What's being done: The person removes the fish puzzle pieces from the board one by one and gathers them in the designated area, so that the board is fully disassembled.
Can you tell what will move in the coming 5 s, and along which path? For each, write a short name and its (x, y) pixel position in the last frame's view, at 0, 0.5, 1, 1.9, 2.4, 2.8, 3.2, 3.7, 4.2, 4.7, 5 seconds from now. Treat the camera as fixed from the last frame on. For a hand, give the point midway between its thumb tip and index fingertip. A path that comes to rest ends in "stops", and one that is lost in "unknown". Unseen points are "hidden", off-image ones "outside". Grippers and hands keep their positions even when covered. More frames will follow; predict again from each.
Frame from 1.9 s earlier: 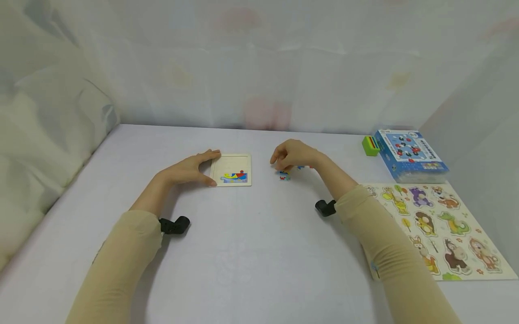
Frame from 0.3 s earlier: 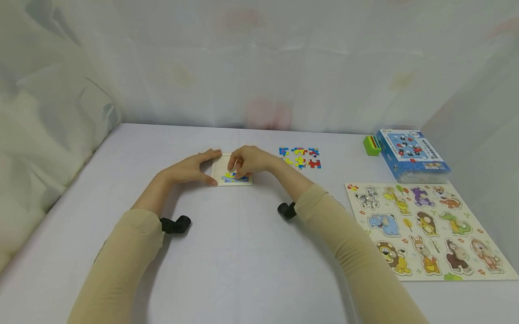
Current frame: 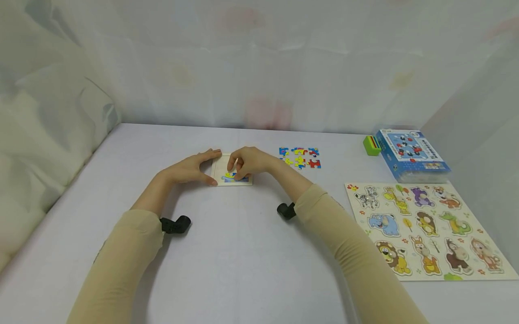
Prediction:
yellow and blue joined puzzle pieces: (230, 177) (230, 177) (230, 177) (229, 176) (229, 176) (229, 176) (231, 174) (233, 170) (233, 171) (262, 158) (277, 158)
right hand: (226, 176) (225, 178) (224, 177) (225, 174) (226, 174) (227, 173) (228, 170) (231, 168) (230, 169) (257, 156) (273, 155)

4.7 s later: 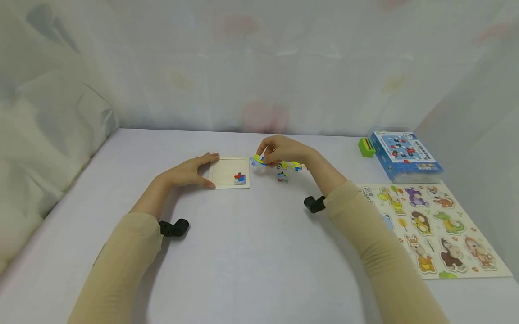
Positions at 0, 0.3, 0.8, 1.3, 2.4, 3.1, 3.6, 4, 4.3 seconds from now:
yellow and blue joined puzzle pieces: (259, 161) (273, 160) (289, 165) (297, 172) (298, 177) (298, 177) (298, 177) hidden hidden
right hand: (254, 159) (270, 158) (288, 162) (294, 169) (295, 174) (286, 168) (258, 168) (238, 171) (233, 173)

